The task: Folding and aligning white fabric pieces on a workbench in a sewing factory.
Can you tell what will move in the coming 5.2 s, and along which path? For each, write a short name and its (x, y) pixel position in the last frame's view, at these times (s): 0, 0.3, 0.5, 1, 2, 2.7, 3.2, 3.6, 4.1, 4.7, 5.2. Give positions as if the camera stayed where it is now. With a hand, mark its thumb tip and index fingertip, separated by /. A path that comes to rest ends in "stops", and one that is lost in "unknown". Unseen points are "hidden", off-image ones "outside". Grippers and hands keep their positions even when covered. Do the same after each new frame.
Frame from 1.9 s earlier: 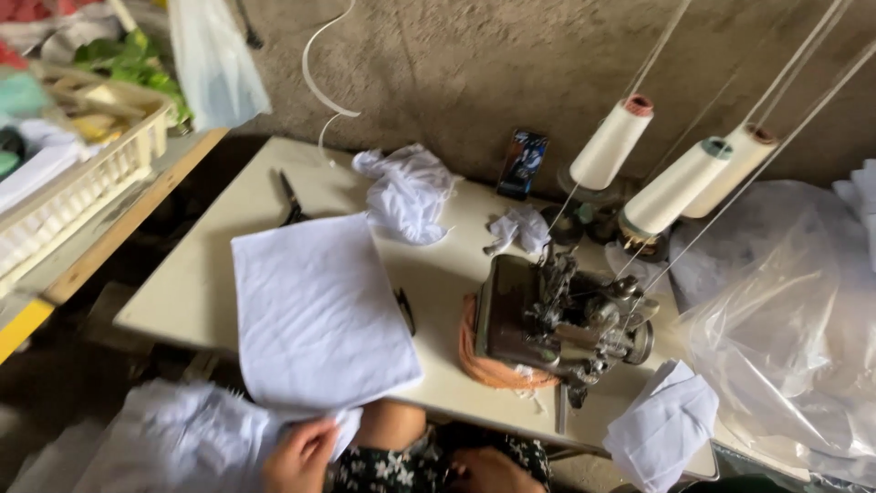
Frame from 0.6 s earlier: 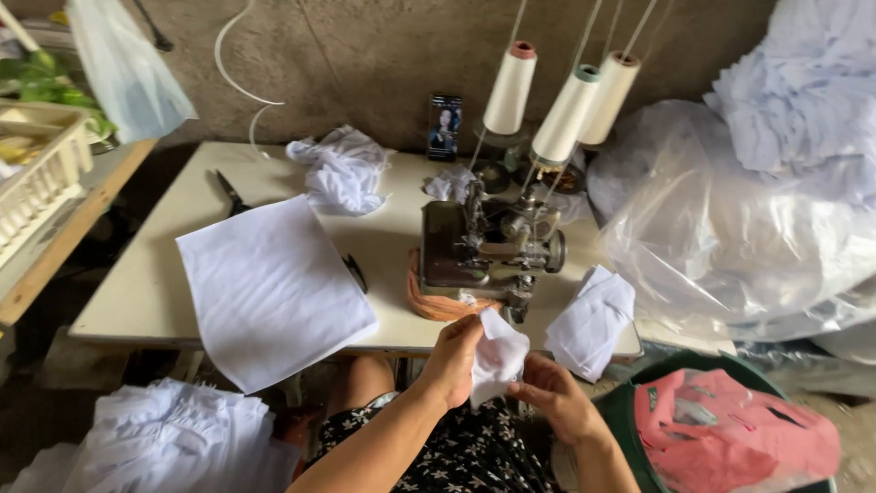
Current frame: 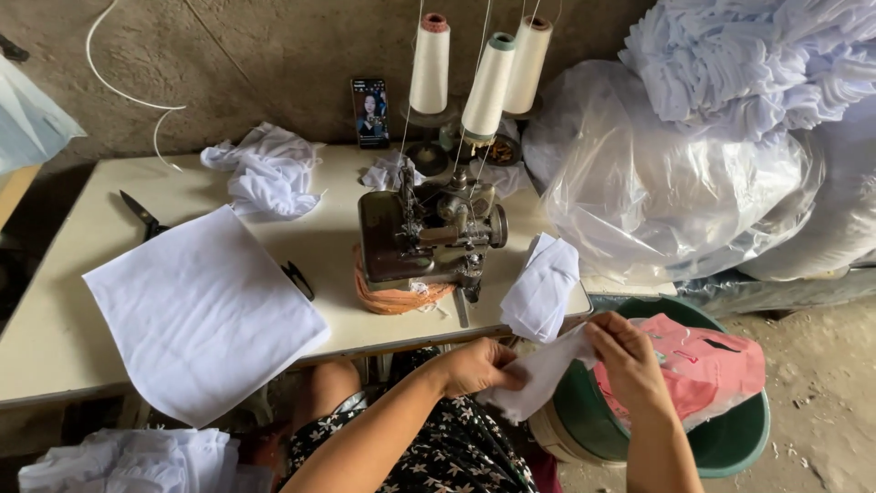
small white fabric piece: (545, 373) (617, 411) (600, 433) (575, 418) (498, 362) (458, 406) (443, 391) (392, 326) (378, 291) (433, 426) (425, 386)
left hand: (522, 384)/(530, 381) (499, 398)/(496, 375) (501, 395)/(485, 413) (477, 424)/(458, 398) (468, 370)/(472, 368) (435, 391)/(422, 411) (437, 368)/(417, 386) (408, 296)/(395, 301) (340, 236)/(335, 261) (395, 436)/(390, 444) unknown
right hand: (589, 330)/(580, 330) (611, 380)/(600, 381) (623, 422)/(613, 412) (591, 395)/(588, 383) (545, 326)/(541, 317) (526, 409)/(518, 395) (507, 420)/(521, 426) (418, 357)/(408, 323) (436, 305)/(430, 298) (483, 390)/(477, 378) unknown

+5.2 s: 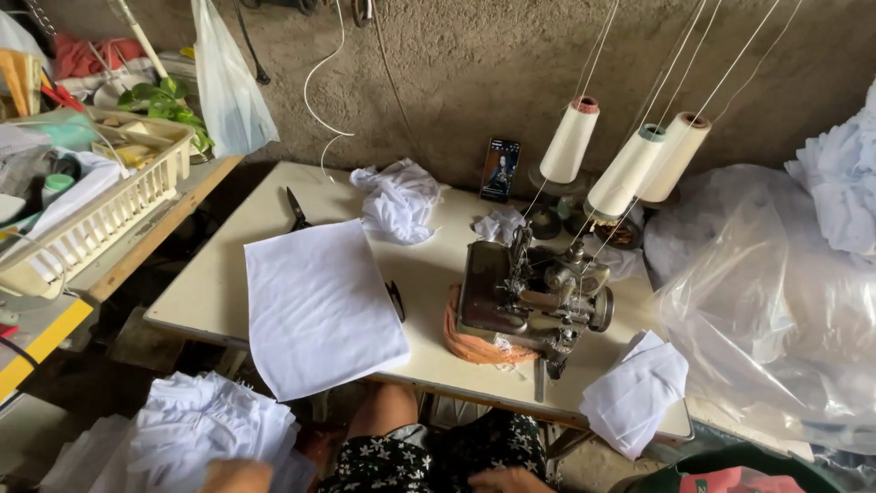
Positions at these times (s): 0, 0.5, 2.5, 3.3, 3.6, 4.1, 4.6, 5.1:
small white fabric piece: (475, 433) (481, 379) (640, 379) (635, 385) stops
large white fabric panel: (323, 307) (323, 307) (323, 307) (316, 294) (315, 292) (314, 289) (314, 289) (314, 280)

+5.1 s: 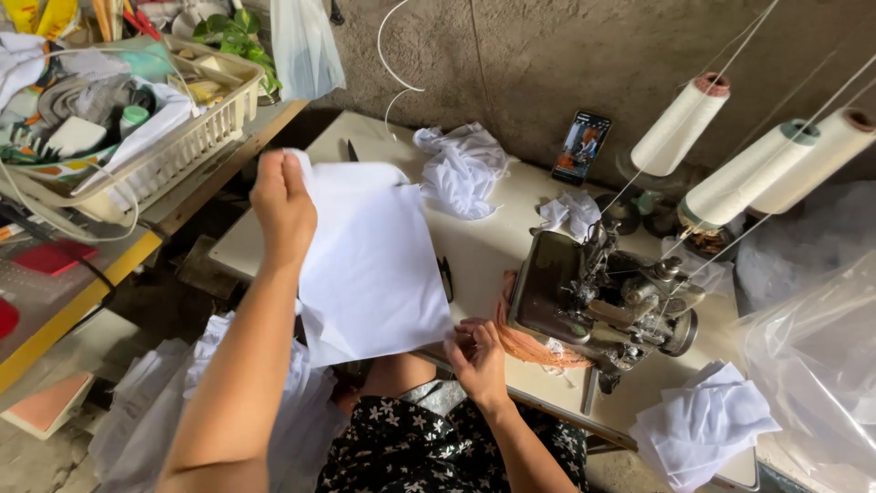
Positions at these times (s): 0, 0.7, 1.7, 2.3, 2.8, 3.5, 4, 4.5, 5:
large white fabric panel: (372, 263) (433, 455) (421, 414) (461, 372) (473, 369) (471, 344) (467, 339) (473, 338) (511, 351)
left hand: (294, 165)/(301, 172) (412, 373)/(407, 378) (338, 350)/(345, 342) (502, 277)/(512, 273) (559, 321)/(554, 312) (582, 364)/(575, 316) (586, 365)/(576, 317) (561, 317)/(573, 289) (561, 281)/(576, 255)
right hand: (450, 338)/(455, 330) (452, 451)/(487, 460) (504, 441)/(522, 461) (524, 451)/(497, 436) (521, 381)/(510, 373) (548, 384)/(535, 366) (548, 382)/(535, 365) (544, 386)/(537, 378) (546, 390)/(544, 392)

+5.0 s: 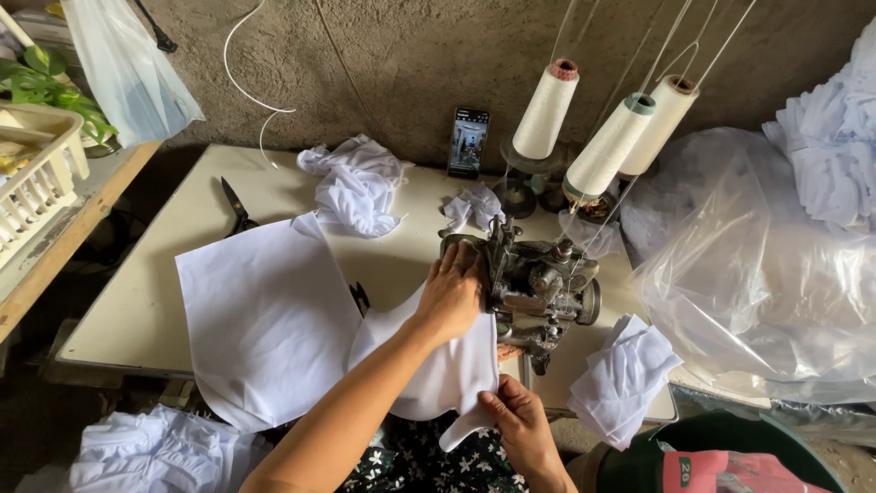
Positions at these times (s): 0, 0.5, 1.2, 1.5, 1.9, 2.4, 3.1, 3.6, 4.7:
large white fabric panel: (441, 367) (447, 348) (420, 325) (424, 357) (472, 371) (422, 428) (375, 361) (384, 364) (439, 371)
left hand: (473, 283)/(482, 253) (467, 235)/(465, 251) (385, 249)/(387, 258) (363, 327)/(372, 327) (384, 337)/(391, 327) (392, 369)/(403, 385) (465, 356)/(485, 329) (493, 352)/(489, 313) (469, 284)/(478, 252)
right hand: (483, 395)/(482, 398) (481, 397)/(475, 395) (453, 346)/(442, 342) (486, 349)/(485, 360) (567, 357)/(559, 356) (472, 416)/(466, 373) (490, 330)/(505, 310) (461, 382)/(446, 361) (476, 391)/(470, 390)

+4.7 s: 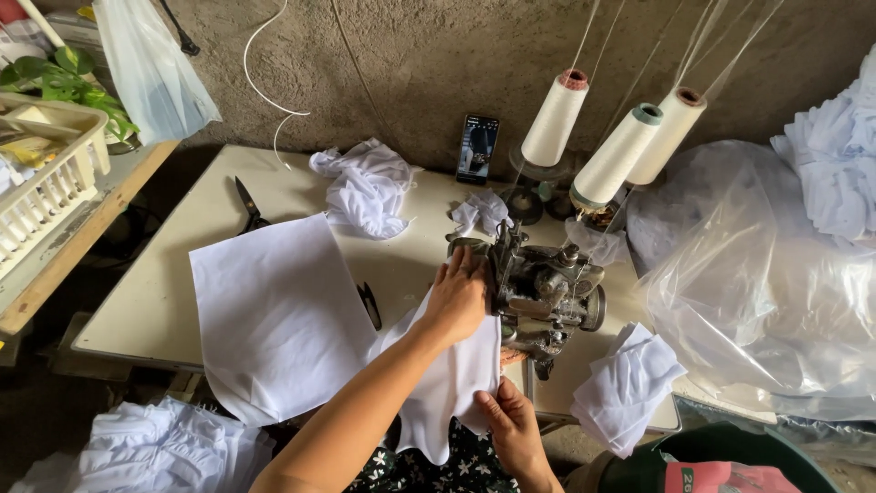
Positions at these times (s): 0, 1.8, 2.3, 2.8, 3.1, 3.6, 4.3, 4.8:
large white fabric panel: (445, 373) (480, 373) (417, 458) (432, 470) (455, 457) (459, 431) (422, 352) (397, 343)
left hand: (476, 288)/(486, 257) (409, 377)/(398, 369) (417, 442)/(405, 430) (440, 457)/(417, 451) (453, 437)/(457, 407) (409, 421)/(415, 367) (480, 321)/(480, 316) (488, 351)/(501, 321)
right hand: (480, 394)/(475, 392) (563, 361)/(561, 362) unknown

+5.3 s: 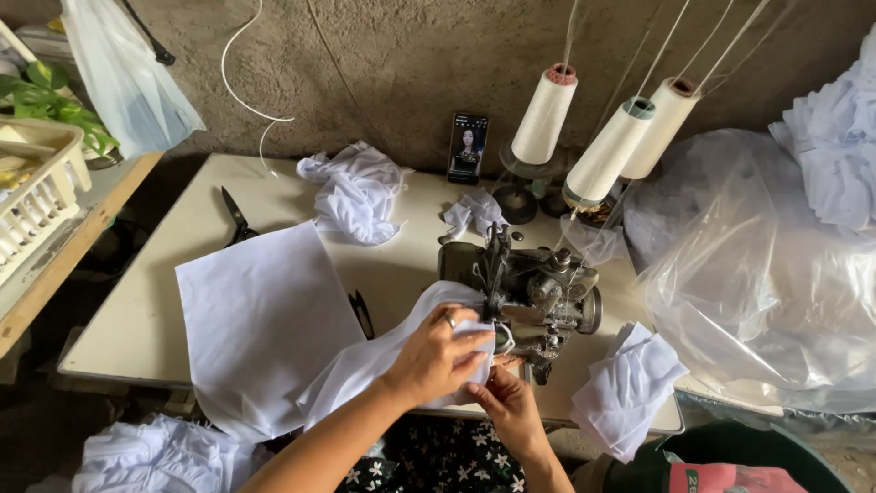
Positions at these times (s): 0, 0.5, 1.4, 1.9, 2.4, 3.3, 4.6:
large white fabric panel: (390, 353) (393, 351) (427, 338) (411, 342) (410, 343) (405, 345) (411, 337)
left hand: (486, 354)/(492, 336) (495, 342)/(479, 303) (379, 380)/(386, 369) (467, 357)/(475, 347) (487, 358)/(489, 343) (488, 352)/(479, 336) (484, 361)/(486, 349)
right hand: (468, 388)/(464, 383) (459, 404)/(450, 395) (460, 394)/(453, 386) (463, 403)/(455, 392) (468, 401)/(460, 393) (466, 400)/(456, 383) (473, 399)/(469, 406)

